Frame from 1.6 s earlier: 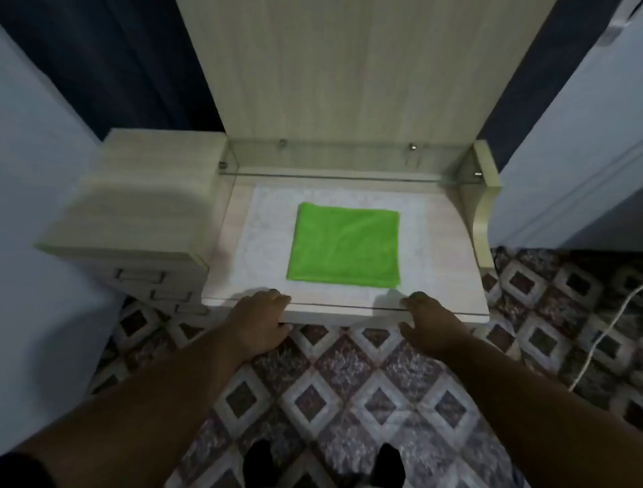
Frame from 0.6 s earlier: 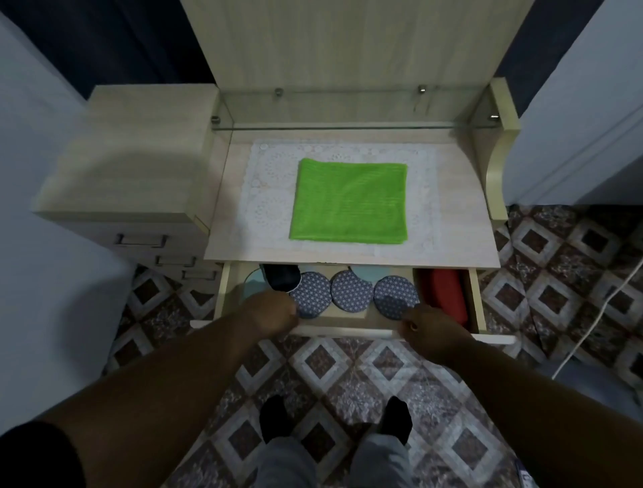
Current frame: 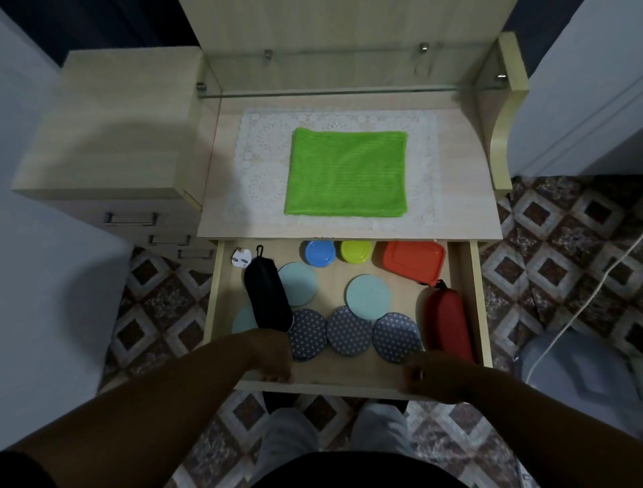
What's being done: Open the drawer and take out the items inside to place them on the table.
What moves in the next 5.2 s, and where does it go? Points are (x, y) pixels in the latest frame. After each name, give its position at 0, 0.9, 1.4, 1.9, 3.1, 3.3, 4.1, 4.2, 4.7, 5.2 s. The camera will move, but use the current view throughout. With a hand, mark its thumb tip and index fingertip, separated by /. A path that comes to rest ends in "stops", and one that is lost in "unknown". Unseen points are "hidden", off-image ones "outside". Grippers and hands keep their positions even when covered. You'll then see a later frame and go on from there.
rectangular container with orange lid: (413, 262) (413, 262) (415, 278) (442, 198) (424, 132) stops
red glasses case: (448, 324) (444, 309) (451, 314) (480, 244) (479, 183) (479, 194) stops
small cup with blue lid: (320, 253) (320, 253) (320, 253) (320, 253) (320, 253) (320, 253) (325, 260) (328, 266) (292, 143) (270, 130)
small cup with yellow lid: (356, 251) (356, 251) (356, 251) (356, 251) (356, 251) (356, 251) (353, 258) (358, 263) (467, 132) (471, 131)
left hand: (280, 378)/(271, 377) (407, 286)/(421, 251) (419, 303)/(423, 257) (447, 222)/(438, 175) (438, 169)/(431, 147) (385, 249)/(378, 247) (325, 282)/(326, 256) (331, 283)/(330, 254) (302, 155)/(287, 133) (277, 145)/(264, 125)
right hand: (404, 387)/(417, 387) (427, 331)/(448, 288) (437, 333)/(454, 285) (465, 251)/(489, 206) (459, 204)/(476, 175) (421, 301)/(417, 298) (351, 273)/(355, 248) (355, 278)/(358, 254) (453, 146)/(477, 117) (461, 142)/(481, 116)

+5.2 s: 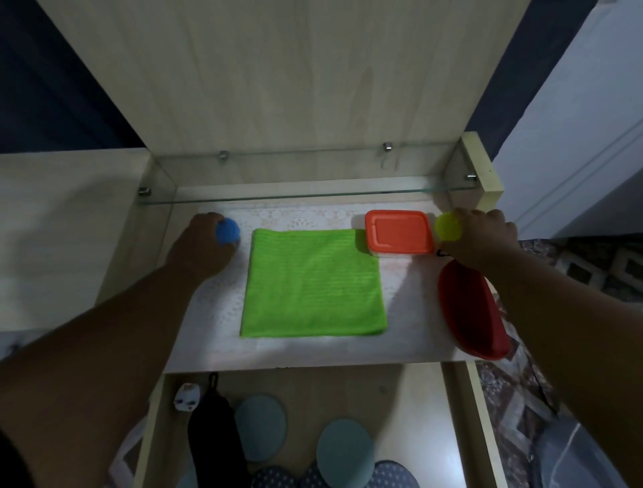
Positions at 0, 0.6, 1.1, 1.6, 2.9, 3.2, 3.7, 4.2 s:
black glasses case: (217, 443) (217, 443) (217, 443) (202, 453) (415, 300) (418, 299) stops
white plug adapter: (187, 397) (187, 397) hidden hidden (198, 239) (195, 241) (190, 243) (190, 243)
teal round coaster: (346, 453) (346, 453) (346, 453) (346, 453) (346, 453) (346, 453) (344, 453) (332, 442)
left hand: (236, 247)/(220, 226) (224, 285)/(213, 272) (178, 425)/(192, 398) (178, 416)/(181, 414) (195, 241)/(191, 228) (196, 254)/(193, 230) (265, 451)/(257, 401) (281, 458)/(269, 395)
right hand: (440, 242)/(457, 214) (434, 254)/(444, 230) outside/(255, 436) outside/(241, 432) (404, 332)/(433, 323) (403, 332)/(441, 309) (345, 476)/(356, 418) (313, 477)/(342, 407)

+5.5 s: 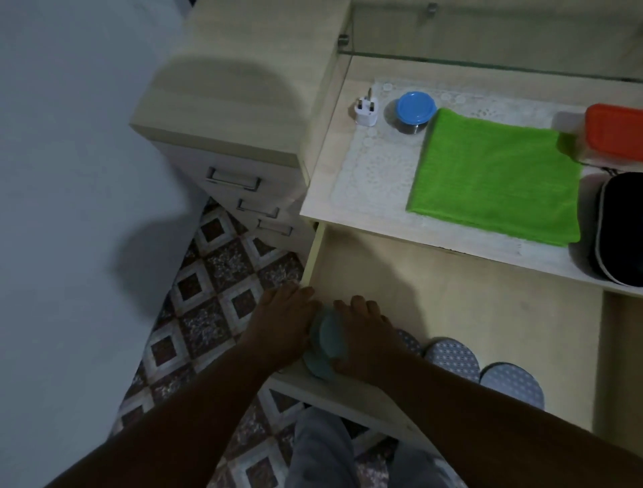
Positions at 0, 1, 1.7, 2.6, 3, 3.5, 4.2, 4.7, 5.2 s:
stack of teal coasters: (318, 360) (345, 339) (340, 336) (344, 346) (342, 353) (347, 352) (368, 313) (354, 173) (354, 175)
navy patterned coasters: (512, 386) hidden (504, 390) (438, 363) (382, 353) (381, 348) (402, 316) (394, 153) (390, 169)
left hand: (311, 331)/(315, 309) (351, 375)/(354, 324) (353, 366)/(362, 312) (351, 381)/(359, 319) (345, 380)/(351, 325) (351, 376)/(356, 318) (360, 337)/(386, 283) (339, 194)/(372, 135) (332, 202)/(361, 157)
right hand: (330, 360)/(335, 299) (467, 378)/(479, 343) (480, 416)/(503, 351) (422, 391)/(435, 328) (372, 379)/(382, 315) (374, 374)/(374, 319) (395, 350)/(387, 289) (375, 196)/(392, 125) (379, 207)/(392, 141)

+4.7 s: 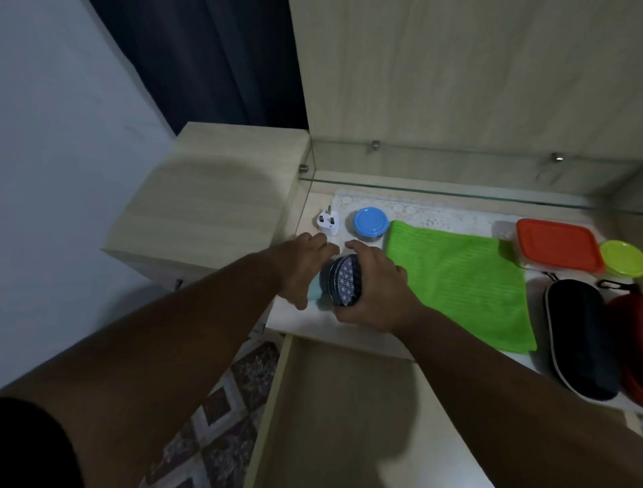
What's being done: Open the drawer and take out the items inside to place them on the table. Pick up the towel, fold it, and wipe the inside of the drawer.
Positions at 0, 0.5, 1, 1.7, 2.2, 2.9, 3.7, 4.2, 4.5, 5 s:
green towel: (462, 284) (462, 284) (462, 284) (460, 277) (522, 262) outside hidden hidden hidden outside
navy patterned coasters: (346, 281) (346, 289) (381, 294) (364, 295) stops
left hand: (302, 307)/(332, 249) (296, 313)/(324, 266) (383, 306)/(384, 277) (421, 304)/(412, 298) (458, 175)/(458, 168) unknown
right hand: (334, 313)/(346, 245) (342, 319)/(350, 254) (448, 327)/(452, 302) (499, 331)/(509, 322) outside unknown

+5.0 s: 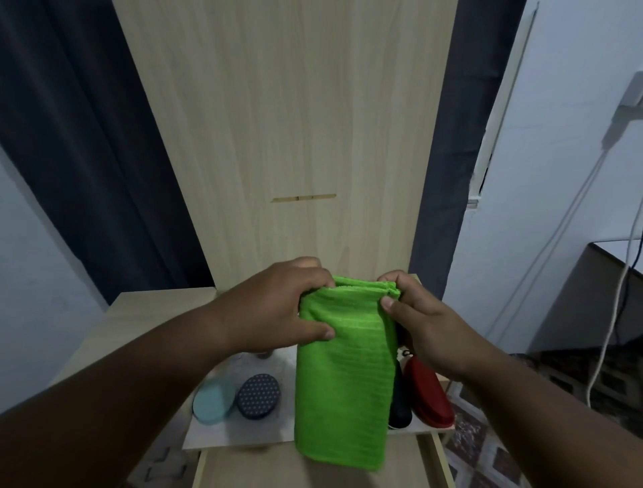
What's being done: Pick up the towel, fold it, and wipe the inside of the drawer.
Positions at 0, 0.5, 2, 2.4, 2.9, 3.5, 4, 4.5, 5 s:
wide wooden drawer: (311, 470) (311, 470) (311, 470) (311, 470) outside outside stops
green towel: (346, 370) (341, 347) (346, 363) (352, 397) outside (386, 457) (391, 450) (381, 448) outside
left hand: (340, 333)/(337, 301) (338, 349)/(338, 339) (332, 326)/(321, 315) (334, 403)/(322, 330) outside/(194, 485) outside/(193, 468) stops
right hand: (379, 298)/(373, 301) (365, 310)/(340, 319) (372, 335)/(361, 336) (364, 394)/(350, 374) outside (364, 481)/(373, 445) (374, 467)/(382, 437) (377, 467)/(388, 449) outside

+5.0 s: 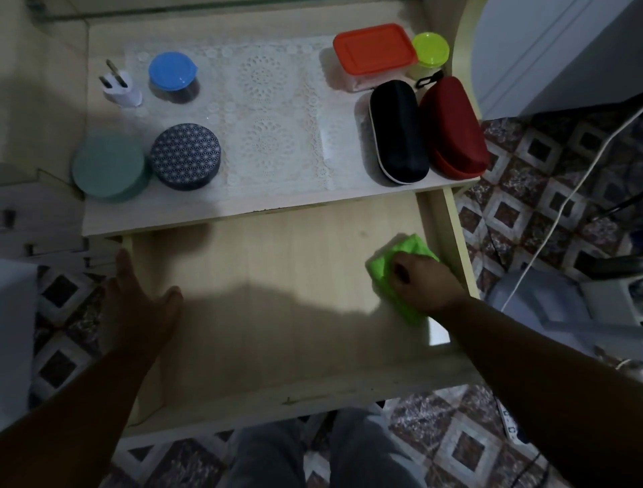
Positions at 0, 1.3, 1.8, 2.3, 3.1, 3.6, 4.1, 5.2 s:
wide wooden drawer: (296, 317) (298, 307) (298, 307) (297, 308) (281, 311) (261, 308) (240, 315) (222, 308)
green towel: (402, 270) (312, 253) (341, 216) (323, 219) (240, 251) (232, 229) (181, 251) (158, 306)
left hand: (179, 289)/(121, 254) (176, 290)/(119, 252) (176, 291)/(119, 251) (178, 292)/(119, 252) (129, 274)/(121, 254) (97, 277)/(131, 268) (100, 276)/(130, 267) (91, 271)/(138, 274)
right hand: (389, 274)/(394, 271) (297, 284)/(294, 249) (316, 232)/(331, 214) (304, 228)/(313, 220) (228, 281)/(228, 261) (210, 249)/(224, 243) (187, 282)/(191, 235) (149, 307)/(165, 284)

